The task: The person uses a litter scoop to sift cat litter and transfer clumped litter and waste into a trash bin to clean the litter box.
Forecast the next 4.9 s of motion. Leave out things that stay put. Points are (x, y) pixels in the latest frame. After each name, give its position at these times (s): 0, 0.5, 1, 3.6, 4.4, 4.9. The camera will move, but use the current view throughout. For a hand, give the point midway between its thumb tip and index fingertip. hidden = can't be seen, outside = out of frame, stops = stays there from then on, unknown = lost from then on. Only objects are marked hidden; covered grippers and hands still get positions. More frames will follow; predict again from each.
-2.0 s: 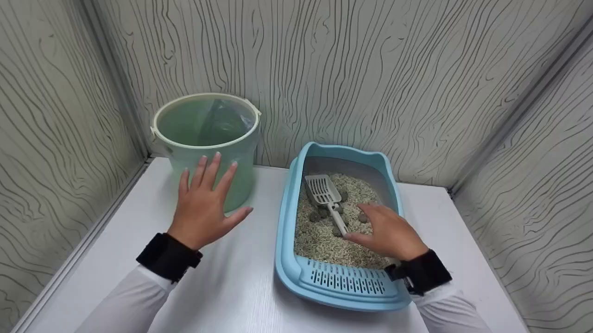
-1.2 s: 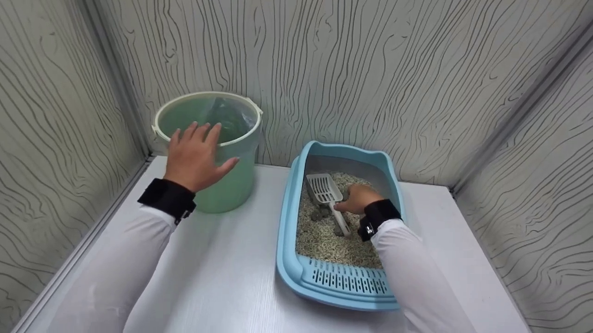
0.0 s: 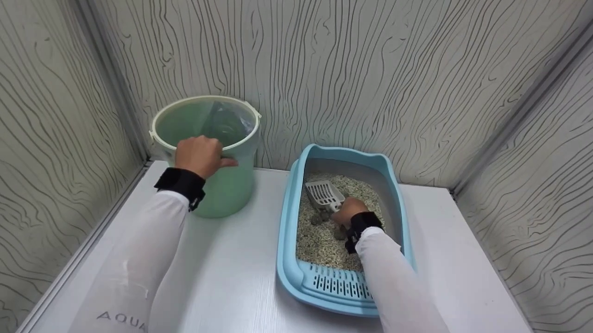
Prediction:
green plastic trash bin: (208, 154) (214, 161) (223, 171) (226, 176) stops
white slotted litter scoop: (329, 200) (340, 193) (366, 198) (360, 203) (361, 189) (362, 189)
gray litter clump: (366, 221) (366, 221) (366, 221) (357, 199) (351, 186) (351, 186)
left hand: (232, 171) (236, 180) (242, 196) (247, 201) stops
right hand: (347, 227) (364, 212) (389, 217) (372, 225) (377, 219) (382, 219)

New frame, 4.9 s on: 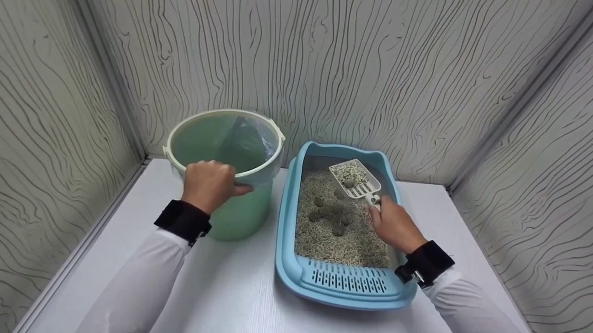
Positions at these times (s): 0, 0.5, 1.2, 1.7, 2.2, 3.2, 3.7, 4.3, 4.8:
white slotted litter scoop: (359, 185) (361, 179) (357, 181) (354, 179) (359, 178) (355, 183) (357, 178) (355, 160) hidden
gray litter clump: (348, 182) (350, 176) (354, 180) (360, 178) (365, 175) (349, 189) (347, 184) (338, 164) hidden
right hand: (379, 215) (380, 211) (381, 213) (377, 209) (380, 204) (377, 207) (381, 200) (378, 186) unknown

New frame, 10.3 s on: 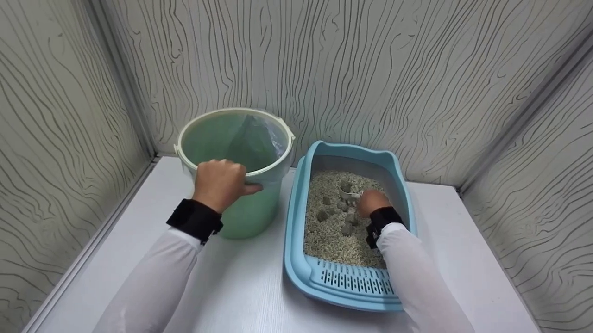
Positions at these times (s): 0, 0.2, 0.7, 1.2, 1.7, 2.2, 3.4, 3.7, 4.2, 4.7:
white slotted litter scoop: (353, 196) (353, 193) (357, 184) (357, 176) (360, 174) (363, 179) (367, 171) (369, 170) (364, 183) (362, 186)
gray litter clump: (346, 186) (345, 183) (347, 177) (345, 170) (347, 168) (350, 172) (354, 163) (365, 166) (363, 186) (354, 196)
right hand: (368, 214) (368, 212) (372, 208) (374, 203) (379, 204) (385, 209) (387, 205) (387, 205) (387, 212) (386, 214)

